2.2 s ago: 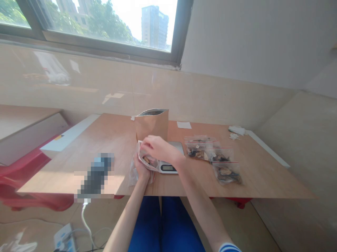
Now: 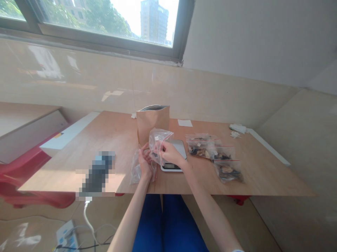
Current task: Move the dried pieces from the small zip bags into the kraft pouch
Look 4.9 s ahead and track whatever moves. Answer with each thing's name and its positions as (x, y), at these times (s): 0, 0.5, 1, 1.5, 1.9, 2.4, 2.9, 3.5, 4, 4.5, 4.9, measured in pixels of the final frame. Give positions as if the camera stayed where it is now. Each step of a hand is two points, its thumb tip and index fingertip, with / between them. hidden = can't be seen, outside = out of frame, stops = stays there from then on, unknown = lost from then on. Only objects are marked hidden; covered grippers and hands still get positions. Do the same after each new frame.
small clear zip bag: (160, 145) (163, 146) (157, 147) (157, 145) (159, 149) (160, 148) (160, 148) (180, 175) (175, 186) (164, 177) (147, 165)
dark dried pieces: (160, 149) (163, 149) (169, 147) (171, 105) (155, 108) hidden hidden hidden hidden hidden hidden
left hand: (141, 149)/(149, 146) (150, 148)/(151, 154) (143, 148)/(146, 156) (144, 148)/(144, 156) (145, 148)/(144, 156) (147, 148)/(148, 146) (149, 148)/(151, 151) (153, 151)/(154, 155) (167, 173)/(166, 184) (151, 167)/(152, 168) (138, 154)/(139, 158)
right hand: (155, 152)/(155, 153) (155, 150)/(154, 153) (162, 148)/(159, 148) (167, 105)/(164, 106) (157, 106)/(152, 109) (157, 108)/(151, 101) (171, 132)/(171, 131) (196, 160)/(189, 162) (194, 161)/(181, 165) (177, 175)/(170, 174) (175, 167)/(172, 167)

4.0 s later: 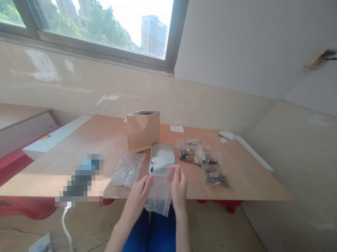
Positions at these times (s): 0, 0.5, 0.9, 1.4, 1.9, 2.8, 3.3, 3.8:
small clear zip bag: (160, 190) (150, 181) (135, 169) (132, 170) stops
small clear zip bag: (189, 153) (189, 153) (189, 153) (189, 153) (187, 153) (153, 169) (155, 183) (156, 181)
left hand: (153, 177)/(152, 189) (137, 171)/(139, 172) (126, 157)/(127, 162) (121, 167)/(129, 163) (137, 168)/(138, 162) (158, 172)/(157, 182) (158, 174)/(156, 184) (158, 175)/(152, 185)
right hand: (179, 164)/(168, 169) (162, 178)/(157, 178) (162, 171)/(159, 171) (187, 147)/(185, 143) (188, 150)/(187, 147) (157, 173)/(150, 172) (158, 176)/(157, 179) (167, 173)/(166, 176)

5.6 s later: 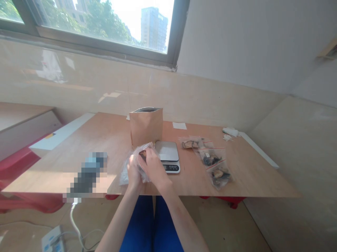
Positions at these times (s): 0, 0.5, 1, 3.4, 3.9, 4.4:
dried brown slice: (144, 154) (153, 130) (147, 104) hidden hidden hidden
dried brown pieces: hidden (141, 153) (145, 156) hidden hidden (151, 160)
right hand: (139, 155)/(139, 154) (151, 124)/(151, 126) (144, 102)/(145, 104) (140, 175)/(139, 169) (141, 176)/(139, 171) (145, 162)/(143, 155)

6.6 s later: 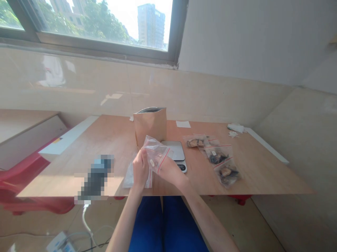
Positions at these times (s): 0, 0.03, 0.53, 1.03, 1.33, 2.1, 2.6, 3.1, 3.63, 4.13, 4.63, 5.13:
small clear zip bag: (155, 154) (155, 154) (142, 162) (142, 167) (142, 167) (143, 166) (139, 168) stops
small clear zip bag: (196, 142) (196, 142) (196, 142) (196, 142) (196, 142) (196, 142) (196, 142) (194, 143) (195, 142) (197, 151) (171, 172) (174, 181)
left hand: (145, 150)/(150, 147) (145, 150)/(150, 148) (132, 152)/(137, 155) (135, 159)/(136, 160) (136, 158)/(133, 154) (152, 167)/(150, 158) (112, 167)/(88, 163) (110, 169)/(91, 170) (92, 167)/(93, 170) unknown

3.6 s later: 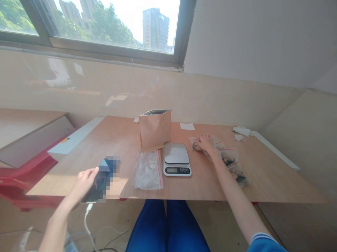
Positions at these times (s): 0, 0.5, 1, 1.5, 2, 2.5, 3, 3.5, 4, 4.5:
small clear zip bag: (200, 145) (204, 155) (178, 176) (181, 186) (188, 189) (187, 189) (163, 162) (156, 158) (155, 158) (159, 156)
right hand: (198, 140)/(197, 140) (206, 151)/(210, 155) (180, 161)/(184, 163) (179, 167)/(182, 170) (186, 168)/(189, 170) (185, 170)/(188, 172) (164, 148)/(165, 152) (157, 159)/(154, 155) (161, 156)/(161, 160) (167, 154)/(166, 156)

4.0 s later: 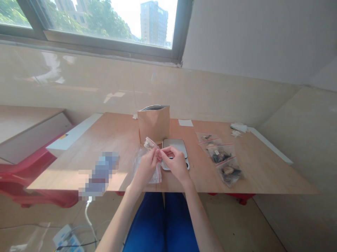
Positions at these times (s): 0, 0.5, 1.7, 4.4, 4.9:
small clear zip bag: (153, 150) (157, 148) (169, 153) hidden (153, 153)
small dark dried piece: hidden hidden hidden (154, 148) (159, 140)
left hand: (159, 150)/(160, 159) (162, 150)/(163, 159) (151, 157)/(147, 166) unknown
right hand: (160, 150)/(159, 154) (165, 149)/(164, 150) (185, 141)/(185, 145) (149, 152)/(147, 149) (154, 141)/(153, 138)

